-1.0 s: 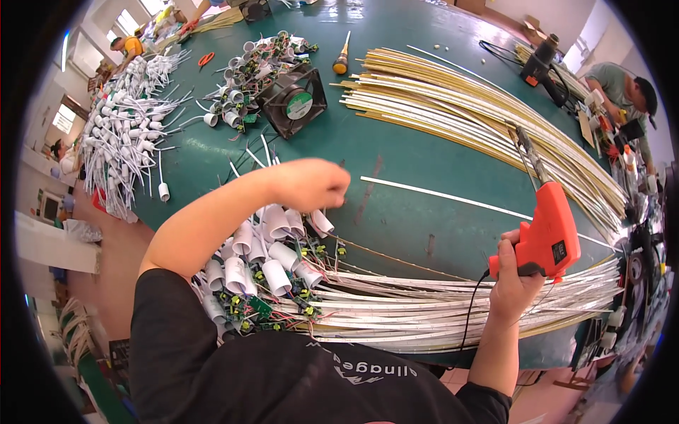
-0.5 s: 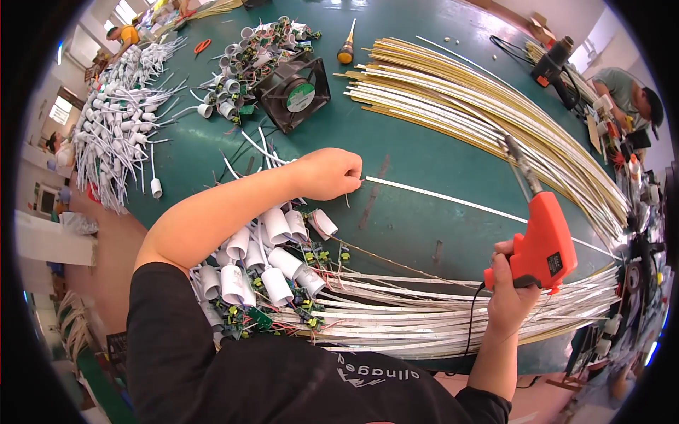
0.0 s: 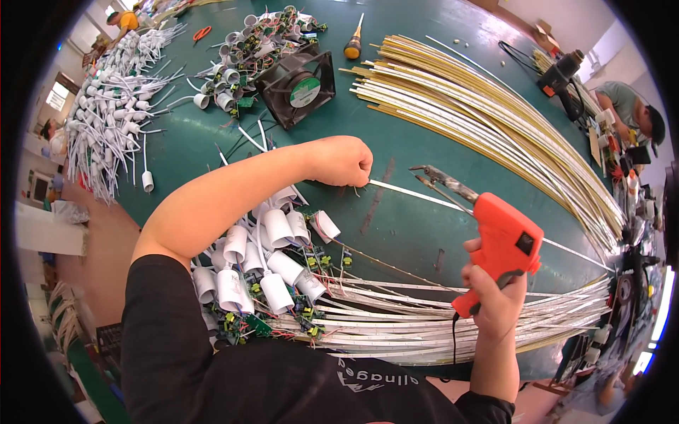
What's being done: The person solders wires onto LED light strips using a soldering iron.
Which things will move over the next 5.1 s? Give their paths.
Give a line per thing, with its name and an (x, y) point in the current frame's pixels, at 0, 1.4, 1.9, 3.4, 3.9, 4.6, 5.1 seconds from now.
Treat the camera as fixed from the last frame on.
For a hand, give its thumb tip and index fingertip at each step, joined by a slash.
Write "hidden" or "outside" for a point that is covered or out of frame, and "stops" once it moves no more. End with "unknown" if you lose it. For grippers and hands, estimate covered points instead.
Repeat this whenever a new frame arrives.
orange soldering gun: (505, 233) (448, 230) (464, 231) (483, 229) (480, 230) (476, 229) (459, 226)
left hand: (363, 181)/(356, 181) (363, 182)/(359, 182) (363, 182)/(359, 183) (371, 181)/(380, 181) (370, 182)/(373, 176) (375, 180)/(374, 175) (375, 174)/(370, 172)
right hand: (473, 272)/(483, 238) (427, 268)/(435, 250) (441, 268)/(452, 231) (457, 265)/(467, 233) (453, 265)/(464, 232) (451, 264)/(462, 231) (436, 260)/(450, 230)

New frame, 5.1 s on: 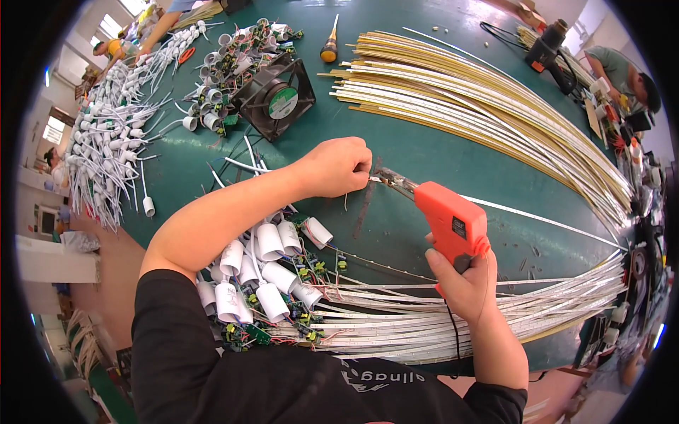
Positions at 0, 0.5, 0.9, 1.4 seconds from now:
orange soldering gun: (451, 218) (445, 219) (463, 218) (466, 218)

